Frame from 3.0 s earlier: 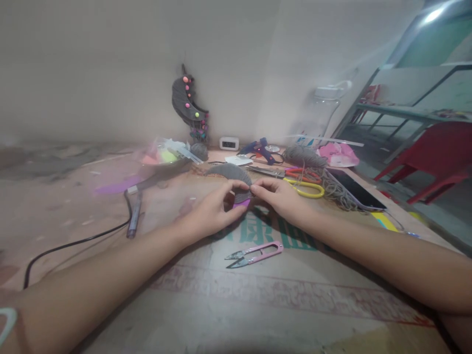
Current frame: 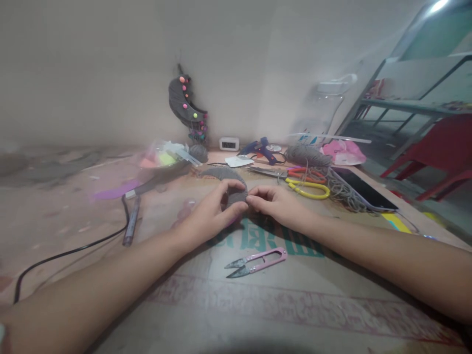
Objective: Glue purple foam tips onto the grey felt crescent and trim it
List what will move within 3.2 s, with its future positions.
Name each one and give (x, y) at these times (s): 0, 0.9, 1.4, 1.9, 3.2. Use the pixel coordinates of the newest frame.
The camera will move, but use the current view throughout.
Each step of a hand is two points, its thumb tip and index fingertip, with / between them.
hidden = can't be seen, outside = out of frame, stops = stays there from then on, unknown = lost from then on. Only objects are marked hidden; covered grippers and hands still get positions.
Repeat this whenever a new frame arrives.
left hand: (243, 202)/(243, 189) (243, 203)/(243, 194) (240, 205)/(242, 196) (238, 192)/(236, 184) (239, 192)/(229, 206)

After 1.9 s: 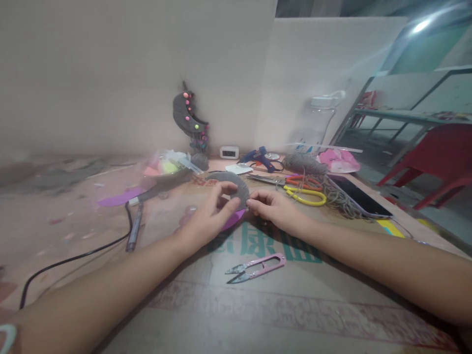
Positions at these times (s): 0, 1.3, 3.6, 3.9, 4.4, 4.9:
grey crescent with purple tip: (239, 188) (240, 193) (233, 200) (234, 204) (238, 204) (240, 203)
pink thread snips: (257, 267) (257, 267) (257, 267) (241, 271) (258, 201) (255, 207)
grey yarn strand: (248, 204) (249, 205) (259, 207) (259, 207) hidden hidden
left hand: (238, 200)/(236, 192) (239, 199)/(229, 213) (231, 192)/(228, 184) (231, 190)/(232, 183) (233, 192)/(235, 183) (242, 206)/(239, 197)
right hand: (244, 202)/(250, 209) (245, 204)/(252, 212) outside/(263, 298) (251, 274)/(253, 271) (245, 215)/(247, 203) (240, 221)/(250, 220)

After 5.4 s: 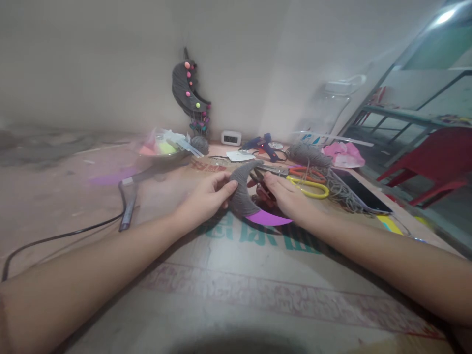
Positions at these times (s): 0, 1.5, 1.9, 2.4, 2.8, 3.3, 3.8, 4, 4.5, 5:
pink thread snips: (264, 184) (263, 177) (261, 193) (257, 196) (256, 198) (256, 198) (258, 195) (257, 196) (258, 197) (252, 208)
right hand: (261, 173)/(251, 190) (260, 186)/(251, 180) (264, 197)/(253, 188) (259, 201)/(250, 191) (259, 202)/(250, 194) (259, 201)/(249, 194) (261, 198)/(252, 189) (260, 200)/(251, 191) (260, 198)/(252, 191) (254, 211)/(247, 203)

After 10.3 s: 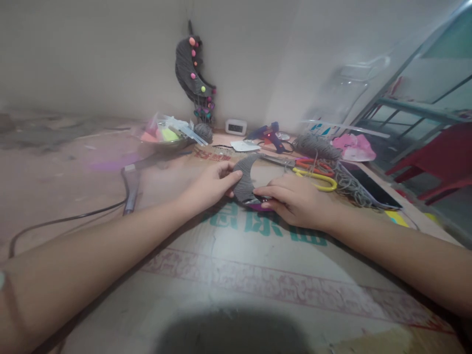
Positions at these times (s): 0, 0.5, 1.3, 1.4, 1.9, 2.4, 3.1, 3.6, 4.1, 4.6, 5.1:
grey crescent with purple tip: (244, 185) (245, 185) (244, 186) (244, 186) (244, 186) (244, 186) (243, 183) (242, 180) (242, 181) (245, 184) (246, 172)
pink thread snips: (263, 199) (262, 200) (261, 200) (261, 200) (264, 196) (263, 192) (256, 201) (261, 185) (267, 170) (271, 155) (269, 162)
left hand: (246, 174)/(243, 179) (245, 174)/(243, 178) (246, 174)/(243, 178) (246, 174)/(243, 179) (246, 175)/(244, 179) (245, 174)/(244, 178) (243, 174)/(241, 176) (242, 173)/(240, 175) (242, 173)/(240, 175) (241, 170)/(241, 173) (243, 162)/(242, 162)
right hand: (264, 203)/(256, 195) (262, 203)/(256, 196) (262, 204)/(256, 197) (262, 204)/(256, 197) (265, 200)/(256, 193) (266, 194)/(256, 185) (259, 208)/(251, 197) (266, 205)/(252, 196) (268, 206)/(254, 196) (278, 166)/(272, 156) (267, 166)/(255, 171)

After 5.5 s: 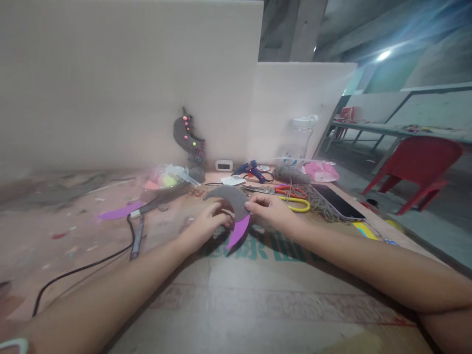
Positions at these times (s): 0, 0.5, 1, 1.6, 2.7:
grey crescent with purple tip: (237, 202) (225, 199) (226, 200) (227, 201) (224, 198)
dark blue hot glue gun: (251, 169) (251, 169) (251, 169) (251, 168) (267, 196)
grey yarn strand: (249, 205) (243, 216) (251, 229) stops
left hand: (233, 214)/(233, 214) (223, 197)/(218, 213) (223, 198)/(216, 212) (223, 199)/(215, 213) (220, 197)/(216, 208)
right hand: (242, 206)/(248, 214) (243, 217)/(243, 222) (262, 185)/(263, 187) (250, 177)/(253, 171) (258, 205)/(257, 208)

